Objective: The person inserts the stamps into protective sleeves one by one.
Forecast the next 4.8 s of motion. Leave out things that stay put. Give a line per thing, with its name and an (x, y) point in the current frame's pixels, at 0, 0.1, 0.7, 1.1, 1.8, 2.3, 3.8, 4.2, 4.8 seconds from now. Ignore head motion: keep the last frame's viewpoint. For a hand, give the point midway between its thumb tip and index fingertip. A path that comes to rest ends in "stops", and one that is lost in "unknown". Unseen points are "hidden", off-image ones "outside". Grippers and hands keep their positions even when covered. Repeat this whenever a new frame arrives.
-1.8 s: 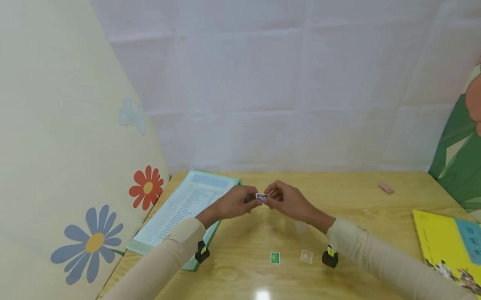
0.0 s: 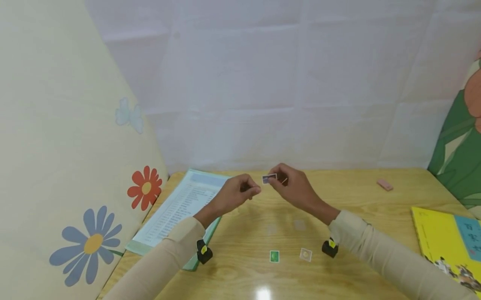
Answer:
purple stamp: (269, 178) (270, 178) (270, 179) (269, 177) (267, 177) (267, 179) (256, 182) (256, 196) (248, 223)
clear stamp sleeve: (259, 189) (259, 189) (258, 187) (259, 186) (258, 185) (258, 184) (255, 184) (256, 196) (248, 223)
left hand: (244, 189) (243, 189) (242, 187) (243, 187) (243, 187) (244, 185) (242, 185) (239, 190) (229, 220)
right hand: (253, 178) (253, 178) (253, 178) (253, 177) (251, 176) (250, 177) (247, 181) (244, 190) (254, 225)

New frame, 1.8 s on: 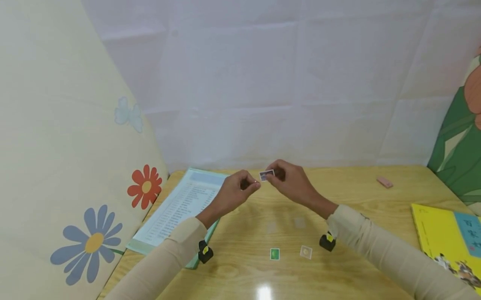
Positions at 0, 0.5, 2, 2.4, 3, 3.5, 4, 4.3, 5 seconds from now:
purple stamp: (267, 175) (266, 177) (256, 180) (256, 194) (249, 222) hidden hidden hidden hidden
clear stamp sleeve: (258, 183) (258, 182) (255, 182) (256, 194) (249, 222) hidden hidden hidden hidden
clear stamp sleeve: (271, 226) (271, 226) (271, 226) (271, 226) hidden hidden hidden (271, 225) (263, 204)
left hand: (243, 185) (244, 183) (242, 183) (239, 188) (230, 219) (253, 217) (256, 221) (256, 222) (252, 199)
right hand: (251, 174) (250, 175) (246, 179) (244, 188) (254, 223) (257, 242) (257, 249) (258, 250) (253, 242)

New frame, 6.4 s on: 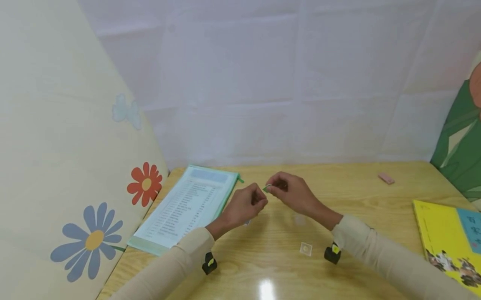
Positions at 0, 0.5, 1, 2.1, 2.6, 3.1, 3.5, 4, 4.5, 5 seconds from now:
green stamp: (267, 188) (265, 190) (262, 193) (264, 193) (266, 191) (264, 195) (264, 195) (270, 201) (264, 217) (263, 216)
clear stamp sleeve: (265, 199) (264, 197) (262, 196) (264, 194) (265, 192) (264, 195) (264, 195) (270, 201) (264, 217) (263, 216)
left hand: (250, 199) (251, 201) (250, 201) (251, 199) (251, 199) (251, 197) (252, 198) (251, 199) (243, 214) (282, 208)
right hand: (252, 186) (250, 188) (248, 190) (251, 190) (250, 187) (251, 190) (250, 192) (255, 193) (288, 234) (288, 238)

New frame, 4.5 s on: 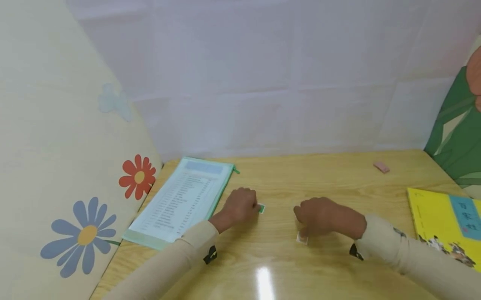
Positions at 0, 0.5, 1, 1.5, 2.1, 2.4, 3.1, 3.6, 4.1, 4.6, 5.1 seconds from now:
beige stamp: (302, 238) (300, 236) (298, 234) (296, 232) (293, 220) (296, 208) (295, 202) (297, 196) (296, 192) (295, 189) (290, 188)
clear stamp sleeve: hidden hidden hidden hidden (287, 208) (289, 207) (289, 207) (288, 201) stops
left hand: (240, 207) (279, 199) (282, 211) (279, 212) (278, 200) (277, 199) (279, 197) (276, 199) (273, 200) stops
right hand: (285, 225) (285, 229) (282, 234) (278, 230) (276, 217) (277, 207) (276, 204) (278, 201) (277, 193) (278, 188) (277, 186)

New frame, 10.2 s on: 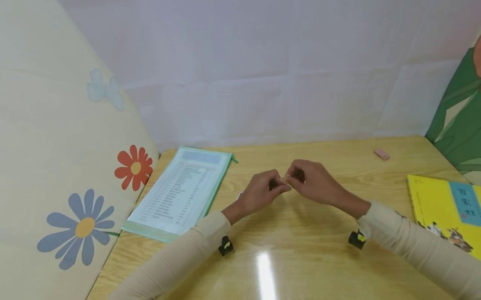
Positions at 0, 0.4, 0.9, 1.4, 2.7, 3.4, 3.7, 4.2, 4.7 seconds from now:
beige stamp: (286, 182) (286, 180) (287, 177) (288, 174) (282, 172) (281, 173) (280, 173) (279, 176) (279, 178)
clear stamp sleeve: (285, 182) (285, 182) (286, 179) (286, 174) (281, 173) (281, 174) (280, 174) (279, 176) (279, 178)
left hand: (269, 188) (270, 187) (270, 183) (267, 175) stops

